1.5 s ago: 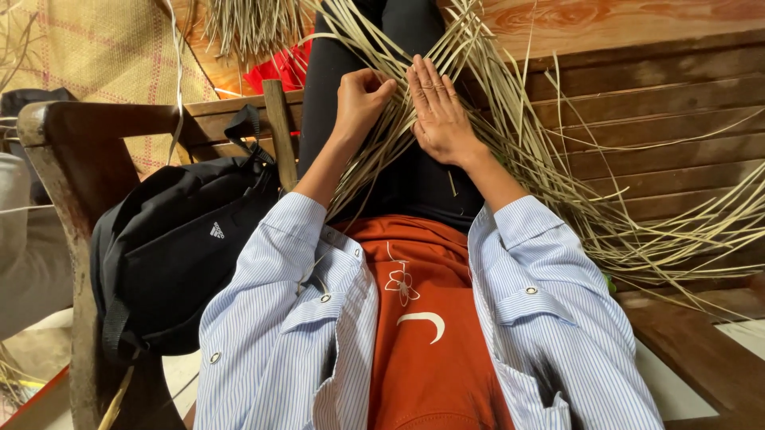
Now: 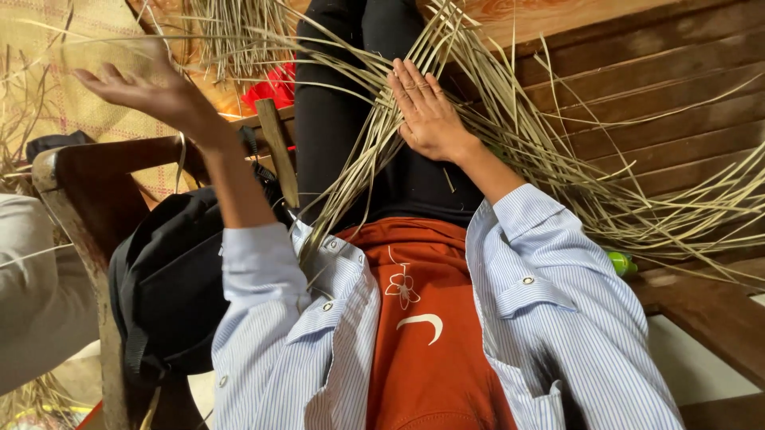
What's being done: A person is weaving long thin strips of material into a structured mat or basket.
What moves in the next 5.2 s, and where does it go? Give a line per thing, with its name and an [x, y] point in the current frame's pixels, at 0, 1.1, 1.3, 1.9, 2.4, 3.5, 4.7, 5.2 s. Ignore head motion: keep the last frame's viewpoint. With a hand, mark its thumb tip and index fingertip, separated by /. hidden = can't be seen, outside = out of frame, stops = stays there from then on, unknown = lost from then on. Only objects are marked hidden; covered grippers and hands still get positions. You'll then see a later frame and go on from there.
bundle of loose straw strips: [550, 161] [664, 179] [655, 195] [629, 176] stops
single long straw strip: hidden hidden hidden [636, 27] [587, 20] [477, 138] hidden outside
left hand: [165, 43]/[92, 77] [427, 161]/[424, 112] [428, 162]/[427, 112] [425, 210]/[432, 156] [392, 184]/[400, 129] [286, 73]/[301, 77] unknown
right hand: [403, 124]/[392, 73] [659, 167]/[670, 160] [645, 194]/[660, 178] [647, 48]/[641, 41] [589, 33]/[588, 42] [614, 188]/[605, 195] unknown

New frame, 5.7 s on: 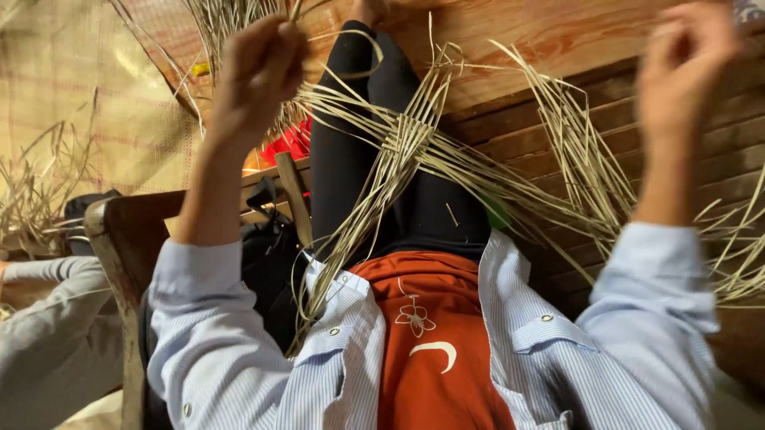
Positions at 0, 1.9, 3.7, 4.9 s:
single long straw strip: [373, 48] [397, 39] hidden [403, 76]
left hand: [297, 28]/[305, 62] outside [271, 96]/[268, 85] [411, 90]/[408, 65]
right hand: [678, 26]/[661, 18] outside unknown

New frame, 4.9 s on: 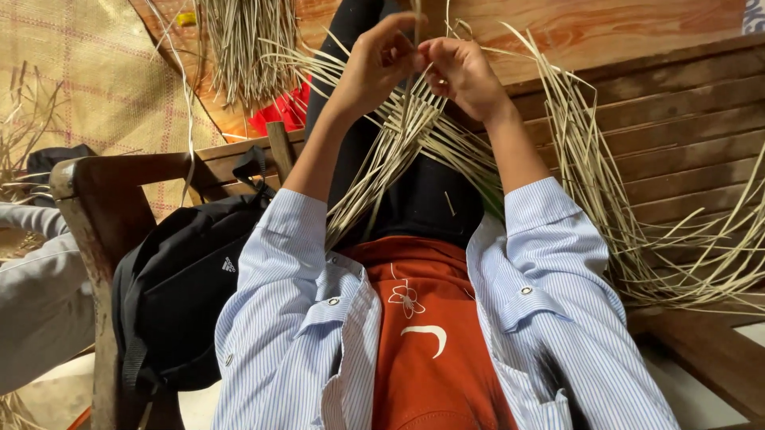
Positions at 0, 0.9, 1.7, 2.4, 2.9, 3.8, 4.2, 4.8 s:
single long straw strip: [418, 42] [458, 24] [502, 58] [441, 90] [435, 98] [435, 98] [434, 97] [430, 91]
left hand: [425, 58]/[425, 29] [437, 44]/[448, 31] [434, 59]/[437, 41] [417, 78]/[422, 79] [407, 82]/[411, 76] [421, 96]/[417, 85] stops
right hand: [433, 50]/[419, 57] [430, 39]/[440, 31] [498, 55]/[500, 57] [443, 97]/[442, 86] [441, 100]/[439, 95] [445, 102]/[440, 96] [442, 103]/[440, 98] [436, 94]/[436, 91]

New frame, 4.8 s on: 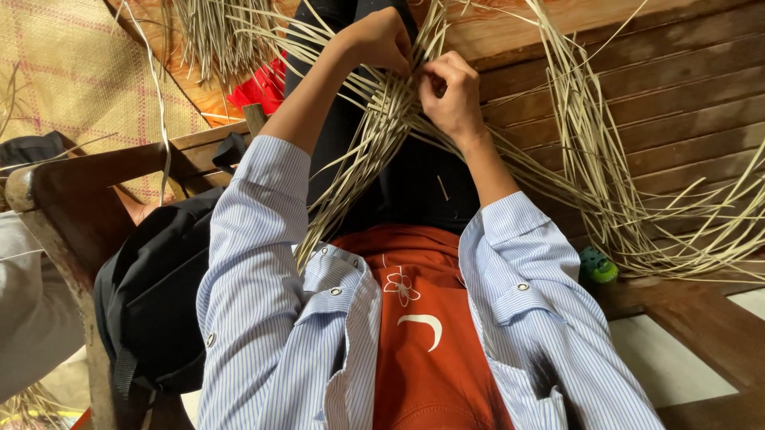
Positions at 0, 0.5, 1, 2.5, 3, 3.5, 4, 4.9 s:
single long straw strip: [416, 72] [412, 66] [409, 63] [411, 54] [410, 57] [399, 54] [400, 60] [377, 73]
right hand: [422, 76]/[422, 73] [414, 70]/[416, 67] [399, 91]/[402, 86] [412, 101]/[408, 91] [411, 87]/[413, 80] [413, 82]/[414, 85] [428, 72]/[434, 52] [427, 79]/[426, 73]

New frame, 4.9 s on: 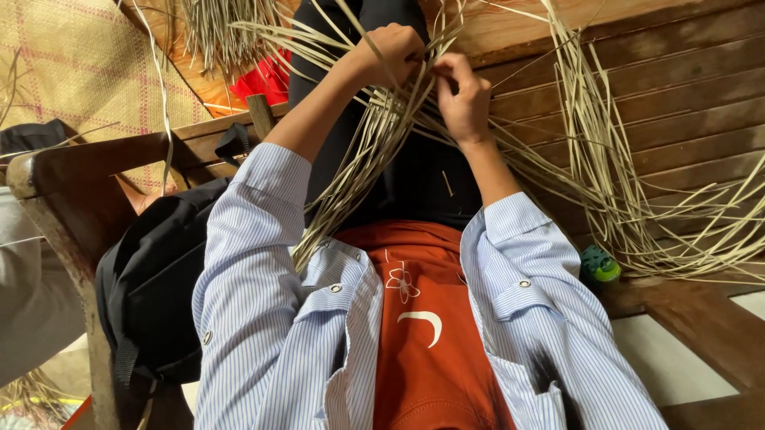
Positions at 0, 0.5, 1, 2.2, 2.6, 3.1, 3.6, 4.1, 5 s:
single long straw strip: [385, 64] [342, 122] [337, 128] [332, 118] [331, 123] [332, 123] [329, 113] [330, 111] [325, 105]
left hand: [411, 64]/[409, 69] [415, 72]/[420, 67] [413, 63]/[414, 68] [400, 71]/[402, 69] [403, 73]/[406, 71] [402, 72]/[414, 71] [402, 68]/[404, 68] [411, 65]/[410, 69] [423, 81]/[400, 64]
right hand: [436, 72]/[435, 65] [436, 63]/[442, 59] [434, 74]/[434, 71] [436, 71]/[432, 65] [442, 71]/[440, 65] [436, 71]/[436, 68] [438, 91]/[432, 89] [424, 78]/[426, 87] outside

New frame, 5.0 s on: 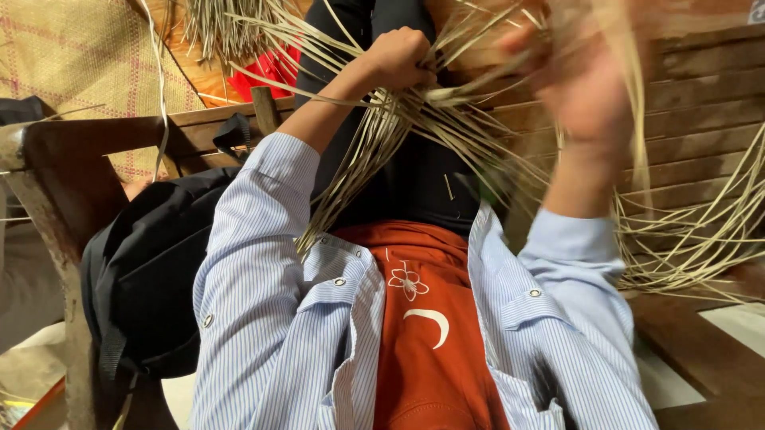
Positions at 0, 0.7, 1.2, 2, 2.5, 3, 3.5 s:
left hand: [433, 85]/[412, 66] [432, 78]/[416, 61] [403, 61]/[408, 58] [404, 62]/[409, 63] [401, 62]/[408, 53] [401, 58]/[417, 40] [397, 60]/[411, 59]
right hand: [645, 3]/[537, 8] [433, 81]/[444, 68] [422, 71]/[450, 65] [407, 89]/[414, 84] [406, 79]/[416, 74] [414, 78]/[414, 75] [417, 67]/[420, 72]

